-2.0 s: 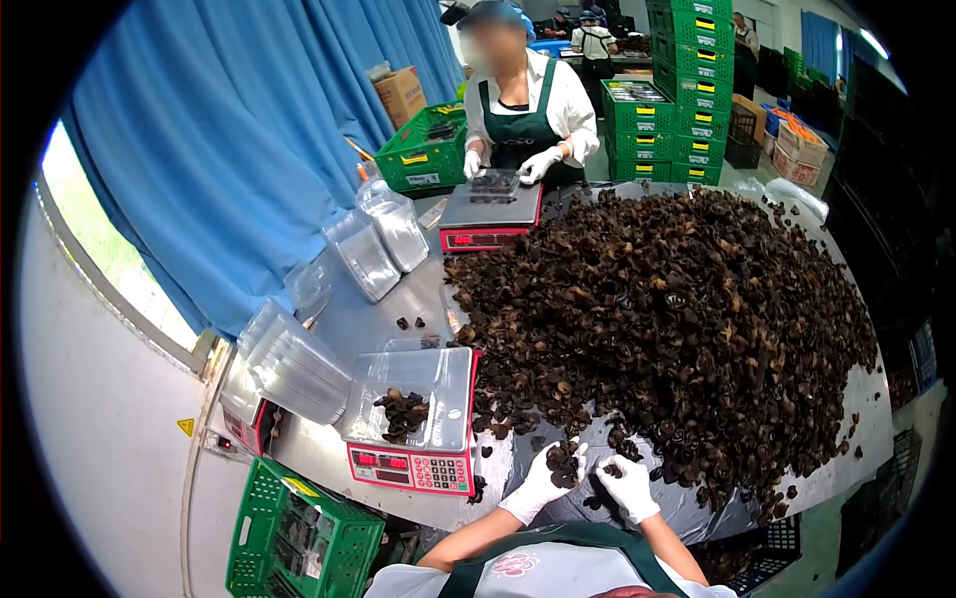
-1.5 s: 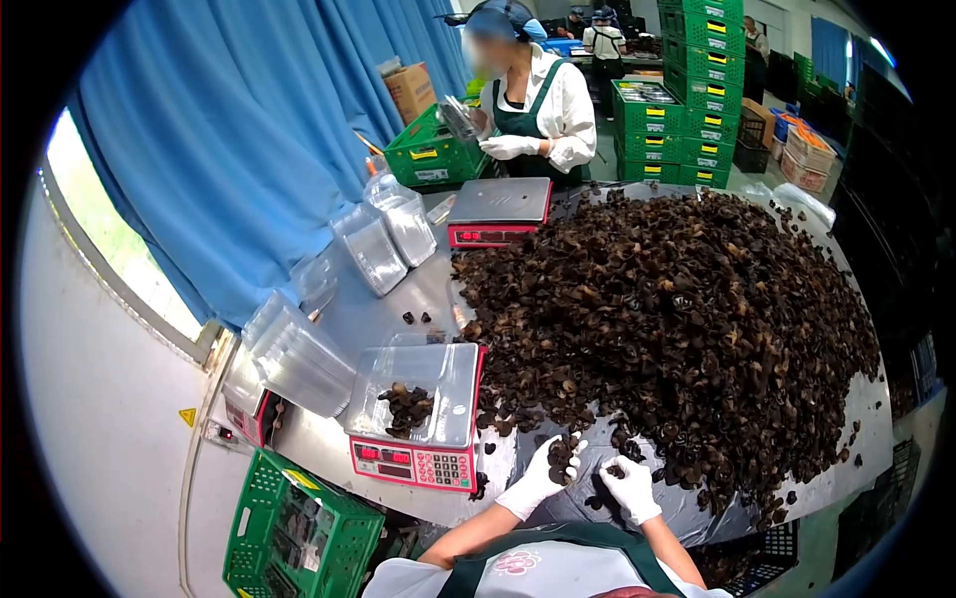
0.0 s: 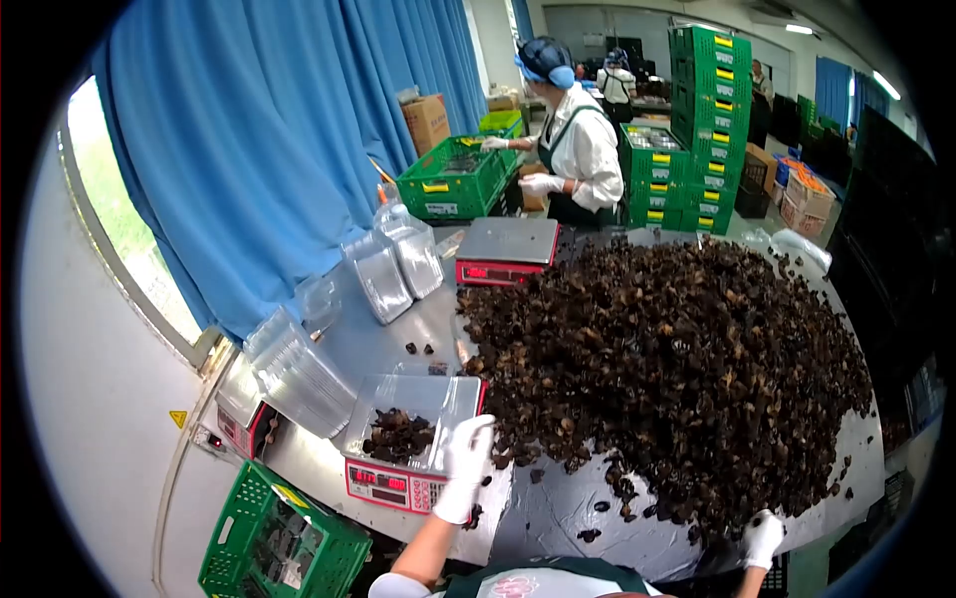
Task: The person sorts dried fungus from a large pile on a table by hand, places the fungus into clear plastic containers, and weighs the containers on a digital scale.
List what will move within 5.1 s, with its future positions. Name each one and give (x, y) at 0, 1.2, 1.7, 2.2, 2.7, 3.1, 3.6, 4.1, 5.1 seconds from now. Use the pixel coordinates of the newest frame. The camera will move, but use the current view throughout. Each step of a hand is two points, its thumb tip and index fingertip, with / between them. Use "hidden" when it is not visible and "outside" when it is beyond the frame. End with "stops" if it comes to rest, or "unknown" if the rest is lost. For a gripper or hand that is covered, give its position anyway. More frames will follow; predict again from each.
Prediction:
small bunch of brown dried fungus: hidden hidden (568, 490) (575, 513) (548, 491) (541, 482) (414, 435) (404, 436) hidden
left hand: (488, 431)/(488, 421) (583, 471)/(586, 458) (567, 477)/(581, 470) (585, 493)/(597, 493) (546, 469)/(561, 472) (527, 460)/(559, 462) (417, 431)/(409, 417) (349, 425)/(342, 412) (370, 453)/(366, 431)
right hand: (748, 524)/(754, 517) (629, 492)/(635, 494) (608, 489)/(616, 488) (584, 508)/(589, 495) (621, 510)/(626, 504) (612, 508)/(616, 507) (607, 511)/(612, 507) (599, 512)/(603, 508) (573, 477)/(582, 469)

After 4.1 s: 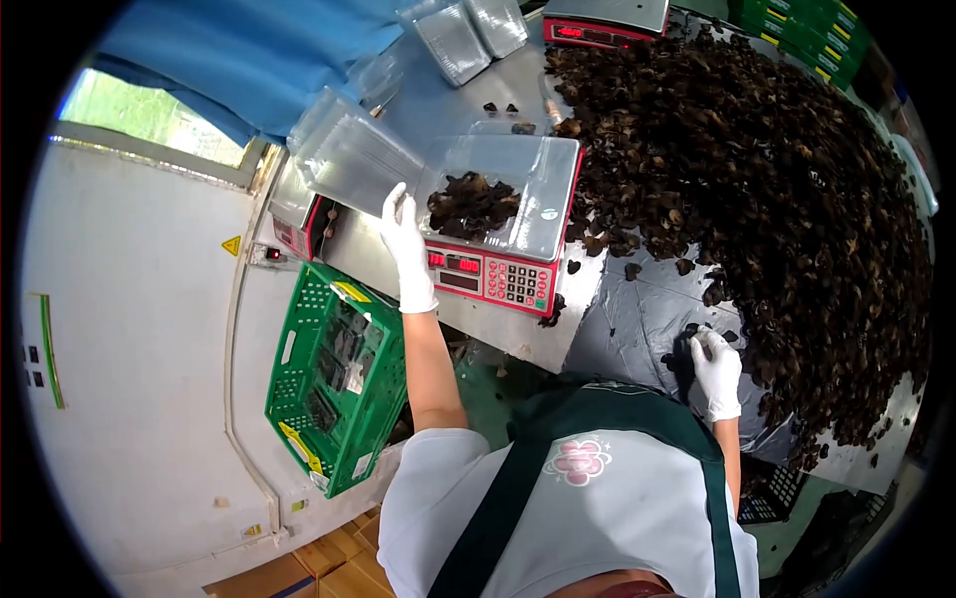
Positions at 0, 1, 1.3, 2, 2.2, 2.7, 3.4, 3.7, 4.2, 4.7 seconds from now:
clear plastic clamshell container with fungus: (476, 193) (486, 202) (496, 209) stops
small bunch of dark dried fungus: hidden hidden hidden hidden hidden hidden (640, 255) (670, 223) (647, 170) (684, 247)
left hand: (410, 199)/(402, 184) (438, 232)/(434, 205) (442, 239)/(439, 212) (439, 188)/(440, 171) (439, 186)/(439, 170) (433, 190)/(435, 177) stops
right hand: (694, 341)/(698, 338) (675, 288)/(686, 281) (674, 224)/(697, 204) (661, 259)/(674, 243) (646, 213)/(662, 191) (649, 279)/(655, 267) (632, 254)/(639, 240) (673, 220)/(671, 213) (633, 167)/(645, 158) (684, 225)/(680, 220)

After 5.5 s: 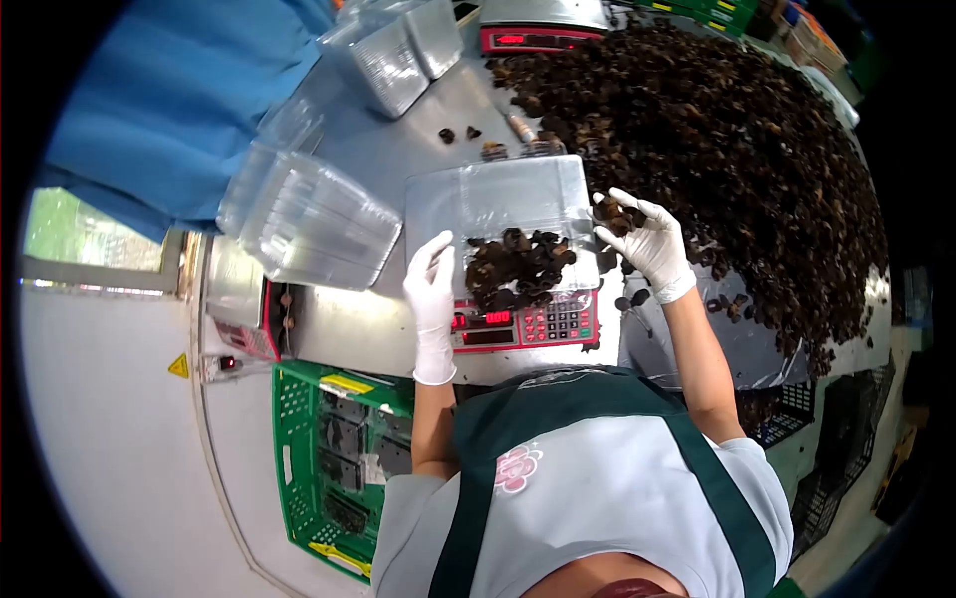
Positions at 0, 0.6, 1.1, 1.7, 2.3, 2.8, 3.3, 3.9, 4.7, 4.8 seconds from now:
small bunch of dark dried fungus: (615, 217) (535, 258) hidden hidden hidden hidden hidden hidden hidden hidden
handful of dark dried fungus: hidden hidden hidden (662, 296) (704, 277) (665, 247) (695, 201) (670, 197) (676, 180) (668, 160)
left hand: (449, 251)/(446, 235) (428, 255)/(423, 239) (420, 253)/(414, 237) stops
right hand: (641, 203)/(612, 190) (603, 226)/(601, 205) (638, 311)/(640, 299) (649, 304)/(676, 282) (716, 256)/(703, 250) (660, 245)/(666, 236) (678, 194)/(682, 195) (658, 202)/(658, 194) (667, 181)/(672, 176) (659, 166)/(664, 151)

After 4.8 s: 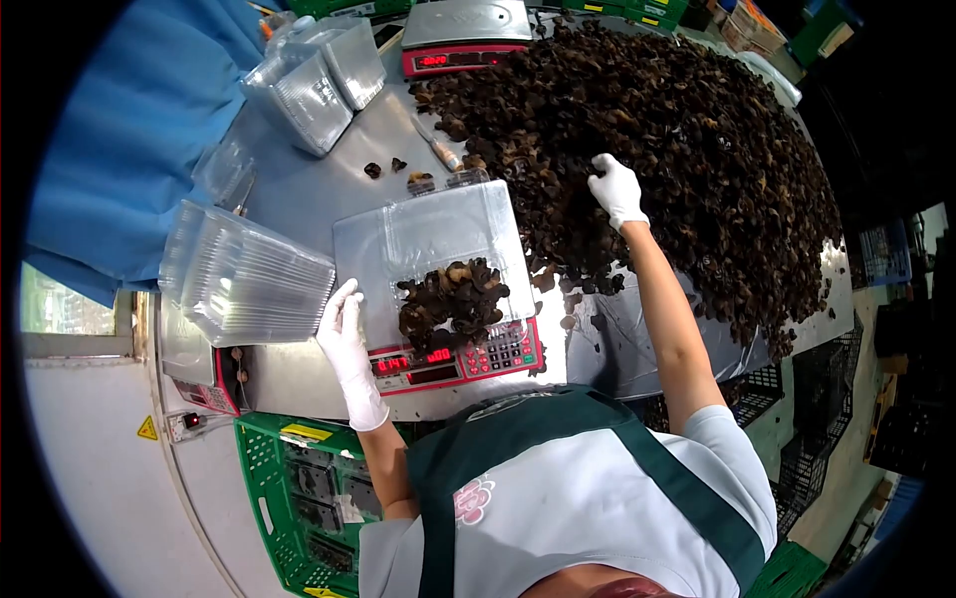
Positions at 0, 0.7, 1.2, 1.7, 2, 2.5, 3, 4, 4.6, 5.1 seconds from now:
handful of dark dried fungus: (599, 170) (597, 201) (436, 274) (436, 296) hidden hidden hidden hidden hidden hidden
left hand: (352, 297)/(349, 283) (363, 295)/(359, 280) (418, 301)/(397, 271) (362, 304)/(359, 285) (316, 311)/(321, 292) (350, 293)/(347, 278) (388, 279)/(377, 262) (411, 291)/(404, 274) (405, 292)/(399, 276) (393, 292)/(388, 278)
right hand: (590, 178)/(594, 162) (587, 177)/(581, 175) (445, 279)/(427, 251) (493, 274)/(484, 246) (547, 254)/(544, 247) (475, 261)/(472, 246) (439, 272)/(437, 248) (439, 277)/(441, 263) (442, 268)/(443, 252) (448, 308)/(440, 293)

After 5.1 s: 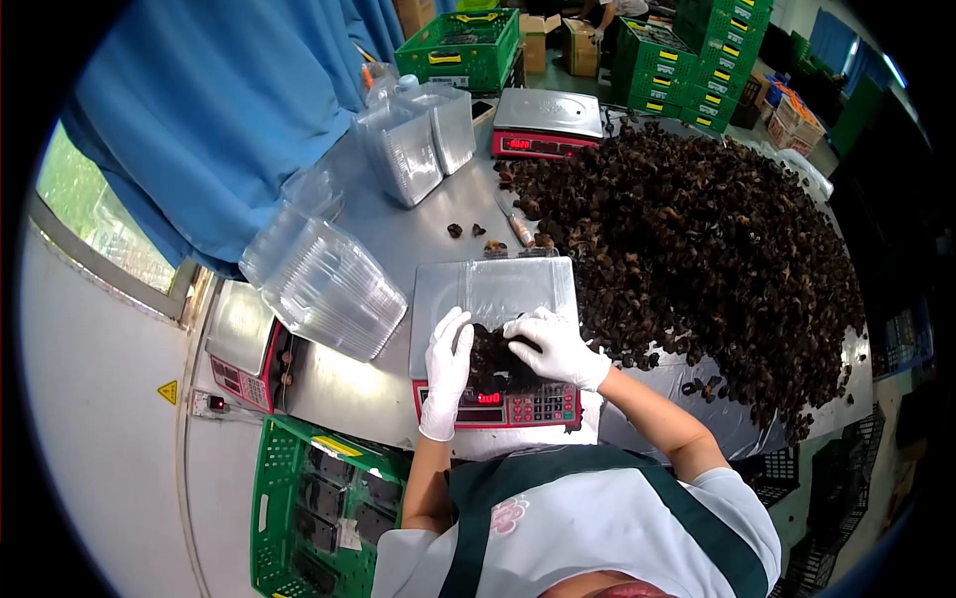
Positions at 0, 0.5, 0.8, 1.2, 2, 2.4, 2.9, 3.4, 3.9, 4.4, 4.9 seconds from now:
clear plastic clamshell container with fungus: (515, 341) (515, 341) (515, 341) (515, 341) (515, 349) (519, 355) (522, 361) (523, 405) (514, 408) (517, 414) (515, 416)
left hand: (468, 328)/(465, 317) (447, 318)/(445, 307) (431, 301)/(425, 289) (448, 276)/(443, 268) (444, 321)/(448, 306) (470, 387)/(459, 373) (474, 399)/(473, 393) (468, 379)/(454, 355) (450, 378)/(444, 365) (445, 388)/(435, 377) (435, 380)/(455, 350)
right hand: (515, 348)/(511, 335) (560, 330)/(560, 313) (594, 318)/(594, 303) (606, 318)/(605, 306) (603, 333)/(601, 323) (582, 375)/(581, 366) (571, 388)/(573, 384) (583, 372)/(587, 372) (580, 364)/(585, 369) (582, 366)/(587, 379) (561, 391)/(562, 384)

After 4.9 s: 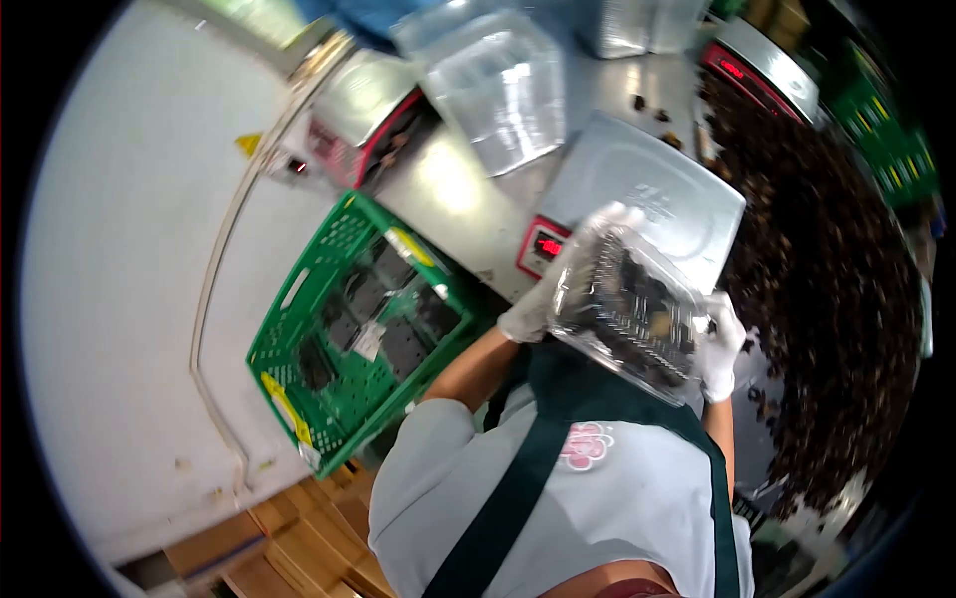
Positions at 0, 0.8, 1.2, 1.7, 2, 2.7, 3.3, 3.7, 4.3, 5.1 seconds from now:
clear plastic clamshell container with fungus: (630, 312) (338, 363) (377, 378) hidden hidden hidden hidden hidden hidden hidden
empty clear plastic clamshell container: hidden hidden hidden (485, 69) (507, 68) (629, 52) (659, 209) (653, 202) stops
left hand: (593, 228)/(619, 210) (319, 358)/(325, 362) (359, 358)/(338, 369) (461, 85)/(449, 54) (495, 82)/(492, 74) (636, 137)/(641, 128) (696, 295)/(698, 267) (701, 395)/(715, 348) (748, 383)/(767, 336) (758, 369)/(773, 332)
right hand: (687, 317)/(696, 311) (582, 325)/(579, 316) (581, 323)/(580, 318) (627, 326)/(629, 322) (672, 348)/(672, 343) (708, 384)/(705, 380) (746, 426)/(744, 421) (758, 427)/(762, 421) (750, 404)/(788, 390) (765, 380)/(786, 373)

